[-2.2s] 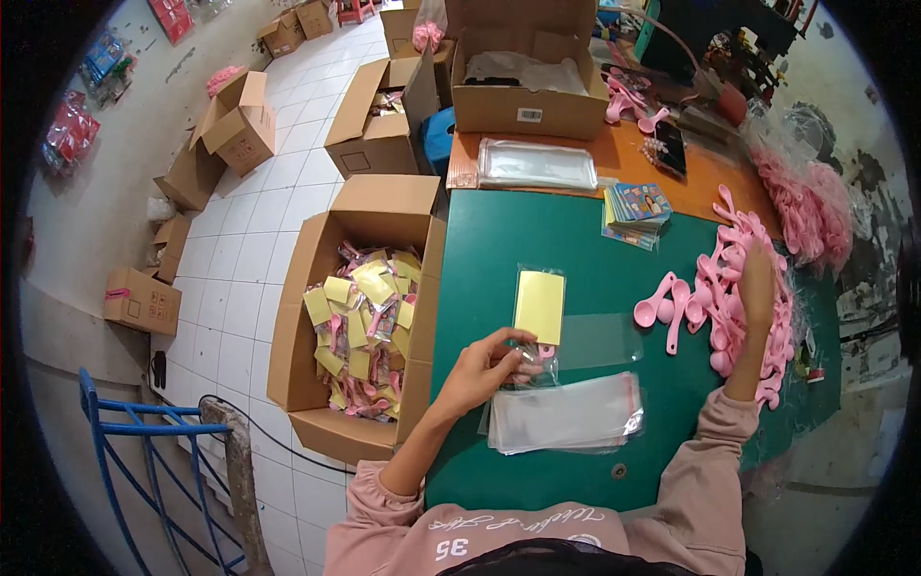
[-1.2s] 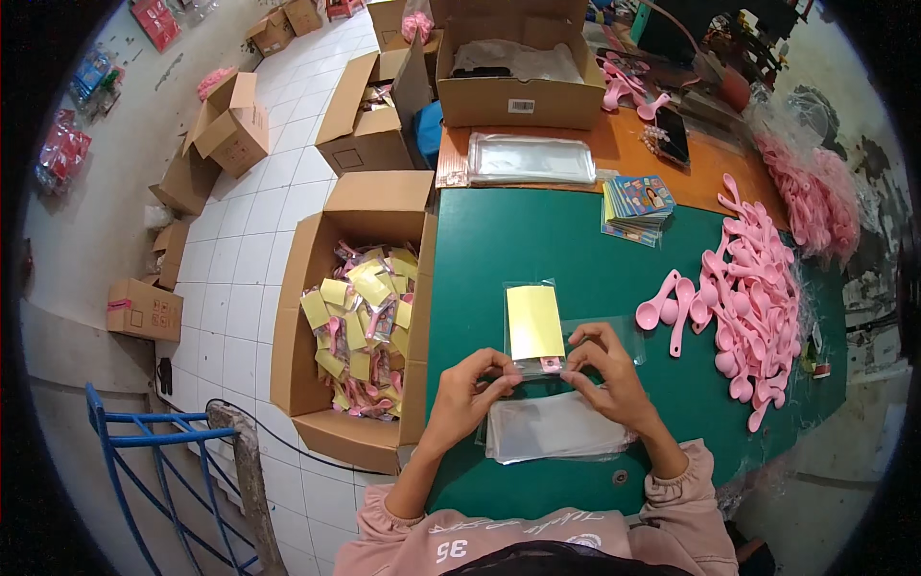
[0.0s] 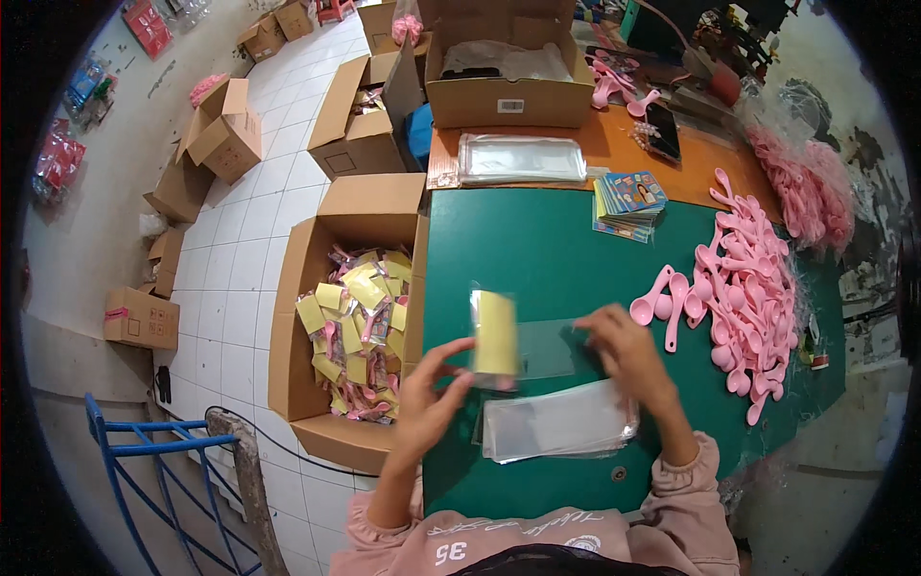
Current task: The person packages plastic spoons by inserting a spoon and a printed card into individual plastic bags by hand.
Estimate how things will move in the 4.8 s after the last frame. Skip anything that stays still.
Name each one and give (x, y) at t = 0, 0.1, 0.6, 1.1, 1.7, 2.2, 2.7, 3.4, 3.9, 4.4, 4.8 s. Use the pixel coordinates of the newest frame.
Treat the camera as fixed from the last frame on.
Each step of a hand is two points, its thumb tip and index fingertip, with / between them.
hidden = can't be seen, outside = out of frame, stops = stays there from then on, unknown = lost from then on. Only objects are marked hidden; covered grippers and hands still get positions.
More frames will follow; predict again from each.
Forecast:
bagged spoon with yellow-backed card: (495, 340) (430, 342) hidden hidden hidden hidden hidden hidden hidden hidden hidden
clear plastic bag: (558, 348) (558, 348) (597, 344) (576, 333) (572, 333) (557, 293) (536, 306) (551, 346) (561, 379) (558, 344) (538, 288)
pink plastic spoon: (651, 298) (647, 307) (674, 252) (655, 274) (621, 289) (533, 333) (506, 352) (523, 378) (538, 398) (547, 370) (542, 316)
printed card with yellow back: (633, 192) (633, 192) (633, 192) (633, 192) (633, 192) (633, 192) (647, 202) (606, 320) (581, 371) (552, 330) (543, 265)
left hand: (470, 375)/(465, 337) (418, 372)/(410, 332) (575, 333)/(572, 307) (587, 307)/(578, 295) (587, 306)/(586, 278) (533, 261)/(554, 276) (504, 275)/(528, 282) (530, 311)/(546, 314) (546, 359)/(546, 304) (502, 351)/(494, 298) (510, 329)/(506, 297)
right hand: (602, 337)/(589, 315) (648, 308)/(633, 286) (694, 262)/(691, 251) (678, 240)/(682, 220) (648, 256)/(664, 241) (638, 209)/(612, 205) (660, 193)/(661, 190) (637, 312)/(642, 290) (574, 379)/(585, 358) (589, 335)/(602, 333) (555, 335)/(557, 307)

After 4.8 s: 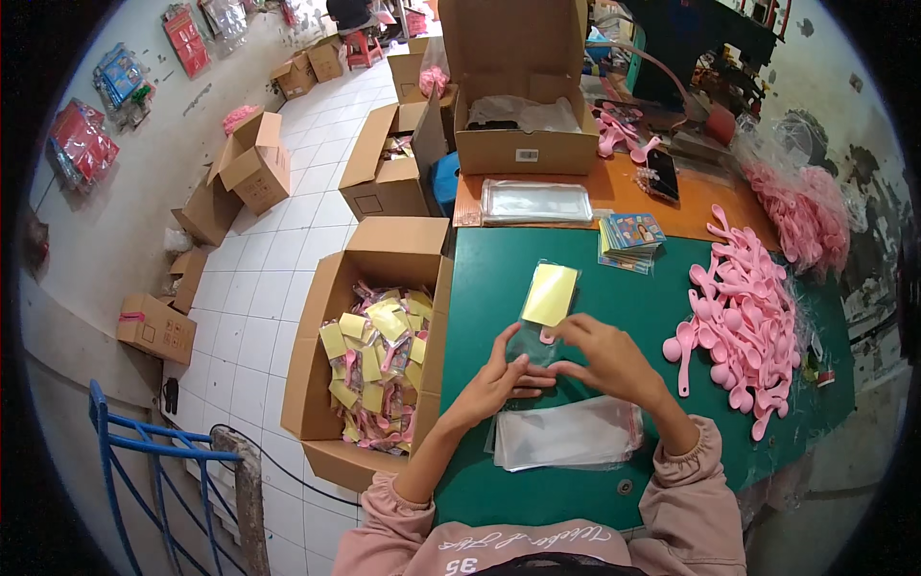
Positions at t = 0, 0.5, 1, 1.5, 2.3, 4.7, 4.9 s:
clear plastic bag: (545, 311) (549, 313) (549, 322) (537, 336) (541, 338) (539, 353) (539, 353)
pink plastic spoon: (548, 333) (549, 334) (548, 346) (547, 358) hidden (552, 380) (552, 380)
printed card with yellow back: (550, 294) (554, 295) (550, 305) (540, 318) (539, 324) (538, 338) (538, 338)
left hand: (521, 350)/(518, 324) (505, 350)/(500, 327) (523, 366)/(521, 329) (517, 360)/(508, 321) (521, 371)/(518, 334) unknown
right hand: (560, 354)/(562, 328) (554, 363)/(554, 351) (539, 382)/(542, 369) (591, 394)/(595, 381) (538, 400)/(541, 388) (583, 378)/(568, 352) (575, 383)/(564, 363)

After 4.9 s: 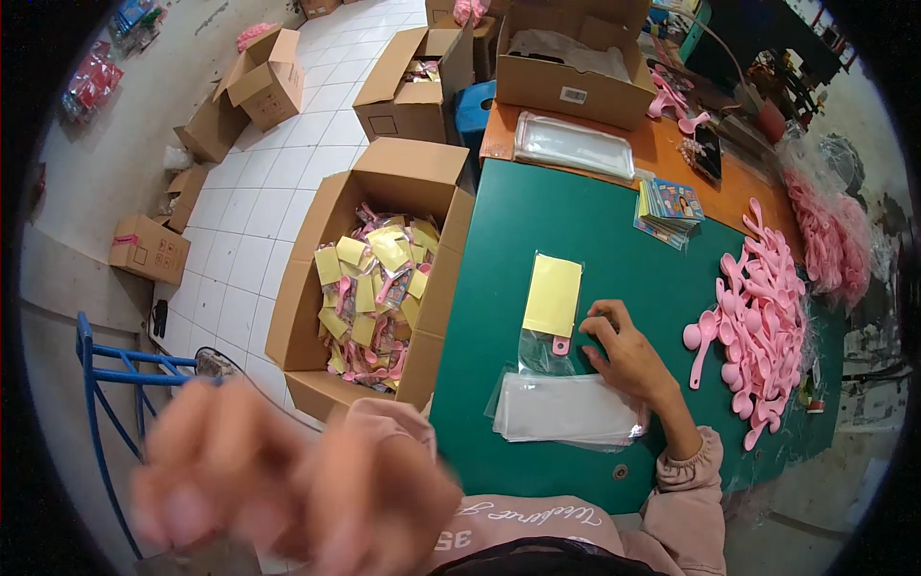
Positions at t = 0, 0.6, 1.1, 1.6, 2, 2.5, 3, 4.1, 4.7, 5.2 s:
clear plastic bag: (551, 311) (552, 306) (563, 309) (553, 298) (554, 299) (383, 269) hidden hidden hidden hidden
pink plastic spoon: (561, 344) (572, 339) (582, 335) (568, 335) (569, 338) hidden hidden hidden hidden hidden
printed card with yellow back: (553, 295) (551, 297) (563, 293) (551, 289) (554, 292) (380, 260) hidden hidden hidden hidden
clear plastic bag: hidden hidden hidden hidden hidden (565, 407) (581, 411) (575, 397) (576, 396) (582, 393)
pink plastic spoon: (702, 347) (702, 347) (702, 347) (702, 347) (702, 347) (702, 347) (694, 356) (690, 383) (682, 369) (614, 391)
pink plastic spoon: (694, 334) (694, 334) (694, 334) (694, 334) (694, 334) (694, 334) (676, 351) (708, 342) stops
left hand: outside/(227, 550) (568, 374)/(571, 365) (534, 350)/(545, 331) (540, 339)/(530, 330) (537, 329)/(528, 313) (370, 300)/(360, 270) (605, 389)/(604, 373) (598, 374)/(594, 371) (595, 380)/(586, 358) (605, 372)/(613, 358)
right hand: (585, 351)/(578, 327) (574, 356)/(572, 337) (586, 345)/(594, 334) (580, 325)/(584, 327) (579, 323)/(590, 319) (703, 356)/(715, 343) (701, 370)/(707, 363) (721, 372)/(736, 361) (712, 365)/(730, 364) (649, 371)/(669, 363)

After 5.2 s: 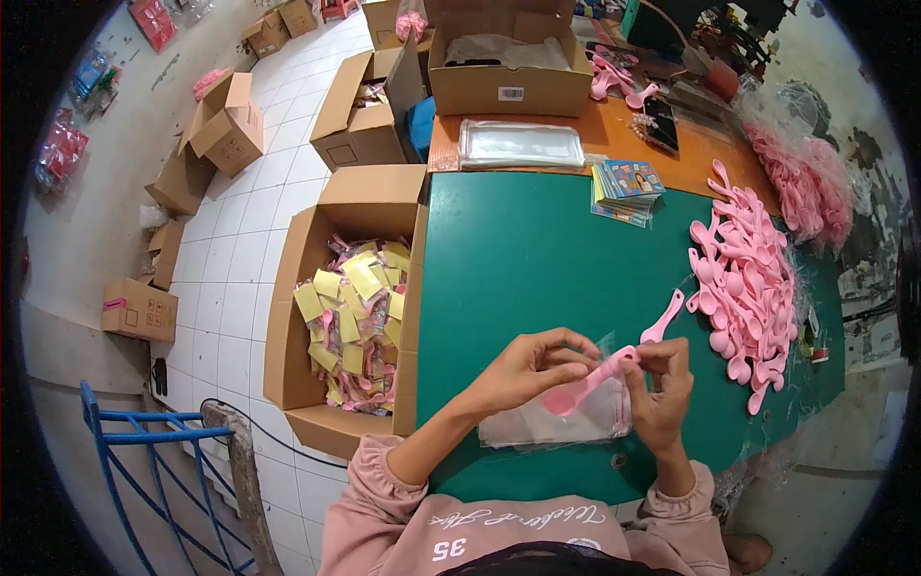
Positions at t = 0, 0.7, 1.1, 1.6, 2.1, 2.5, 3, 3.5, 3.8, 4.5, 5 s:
clear plastic bag: (568, 389) (549, 327) (545, 323) (561, 356) (559, 321) (569, 306) (541, 269) (541, 270) (541, 275) (538, 288) (528, 287)
pink plastic spoon: (587, 383) (516, 353) (514, 349) (546, 375) (553, 337) (569, 314) (555, 291) (557, 290) (560, 294) (551, 314) (544, 313)
printed card with yellow back: (632, 179) (634, 183) (615, 265) (575, 355) (567, 313) (565, 295) (543, 248) (542, 249) (542, 255) (538, 269) (530, 270)
left hand: (583, 365)/(591, 349) (520, 309)/(537, 306) (521, 299)/(540, 295) (562, 343)/(567, 301) (517, 328)/(497, 261) (518, 314)/(502, 268) (517, 316)/(508, 283) (518, 323)/(515, 283) (518, 326)/(515, 282) (515, 317)/(514, 274) (511, 316)/(529, 310)
right hand: (628, 357)/(647, 346) (655, 173)/(669, 178) (653, 256)/(646, 237) (598, 351)/(600, 334) (603, 320)/(614, 316) (595, 299)/(604, 294) (549, 333)/(549, 315) (538, 335)/(542, 321) (535, 345)/(542, 332) (581, 364)/(587, 352) (694, 267)/(698, 229)

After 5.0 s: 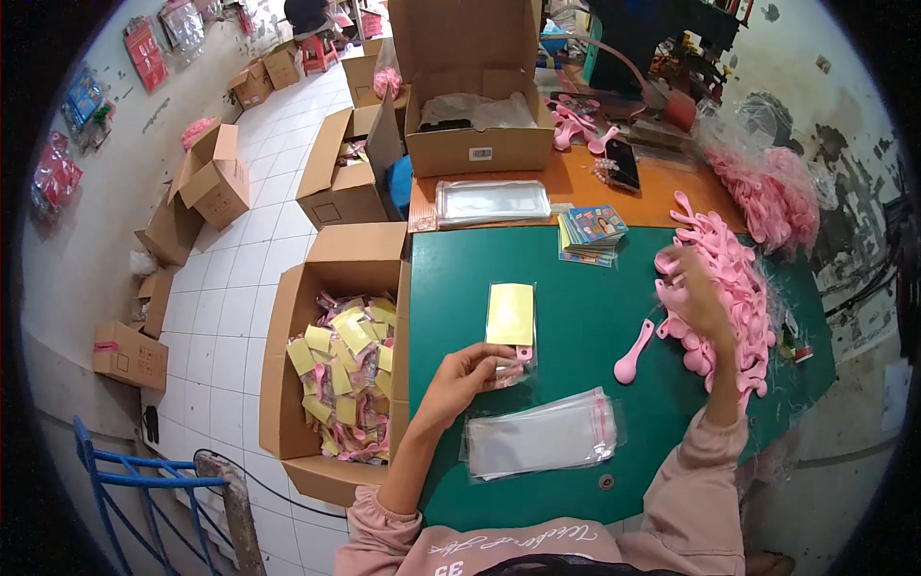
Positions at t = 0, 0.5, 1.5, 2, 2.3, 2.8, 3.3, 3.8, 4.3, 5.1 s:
clear plastic bag: (511, 330) (520, 329) (515, 324) (345, 366) hidden hidden hidden hidden hidden hidden
printed card with yellow back: (509, 314) (519, 316) (514, 318) (343, 364) hidden hidden hidden hidden hidden hidden
heap of bagged spoons with cards: (345, 377) (345, 377) (345, 377) (345, 377) (355, 361) (358, 352) (363, 378) (362, 364) (356, 380) (363, 368)
left hand: (495, 357)/(512, 351) (511, 370)/(508, 348) (504, 356)/(496, 329) (345, 380)/(320, 364) (374, 365)/(337, 351) (381, 318)/(362, 301) (404, 456)/(391, 432) (409, 343)/(394, 312) (408, 443)/(408, 422) (390, 354)/(370, 346)
right hand: (665, 294)/(666, 258) (547, 359)/(550, 347) (542, 347)/(540, 326) (552, 346)/(548, 343) (571, 349)/(567, 347) (581, 360)/(582, 357) (577, 356)/(575, 352) (583, 358)/(580, 354) stops

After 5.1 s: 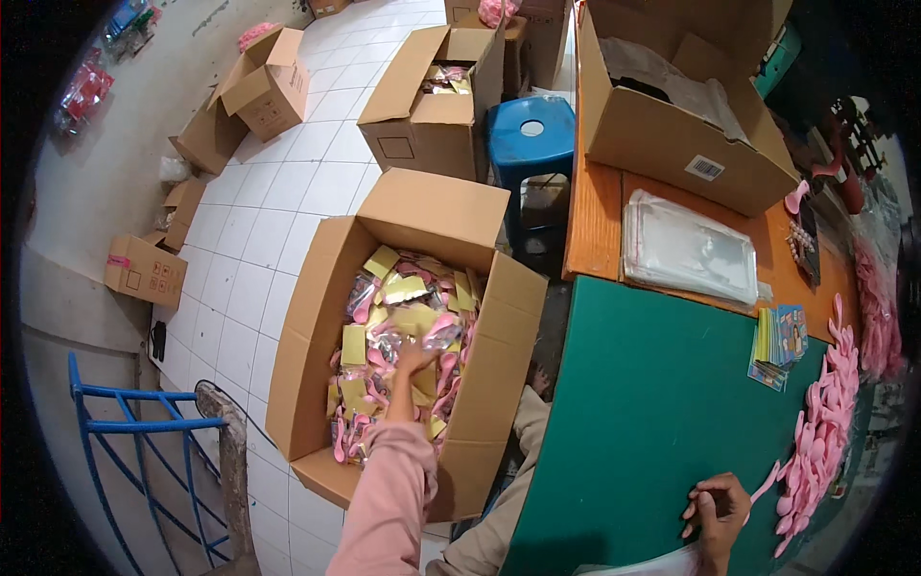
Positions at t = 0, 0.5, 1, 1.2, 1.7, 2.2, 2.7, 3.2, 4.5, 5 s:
clear plastic bag: hidden hidden (622, 556) (622, 556) (629, 548) (633, 542) (660, 493) (669, 503) (675, 498) outside
pink plastic spoon: hidden hidden hidden hidden hidden (826, 429) (746, 481) (743, 506) (710, 531) outside
heap of bagged spoons with cards: (403, 354) (400, 351) (422, 464) stops
left hand: (440, 345)/(416, 324) (439, 389)/(429, 367) (402, 442)/(406, 416) (403, 502)/(401, 472) (672, 545)/(675, 527) (687, 530)/(685, 515) (690, 498)/(692, 469) (687, 516)/(695, 473) (695, 528)/(703, 509) outside
right hand: (702, 486)/(701, 484) (698, 481)/(693, 477) (816, 386)/(821, 371) (786, 394)/(792, 384) (796, 399)/(801, 400) (838, 423)/(832, 429) (765, 476)/(759, 457) (767, 488)/(773, 480) (848, 477)/(826, 458) (801, 314)/(801, 308)

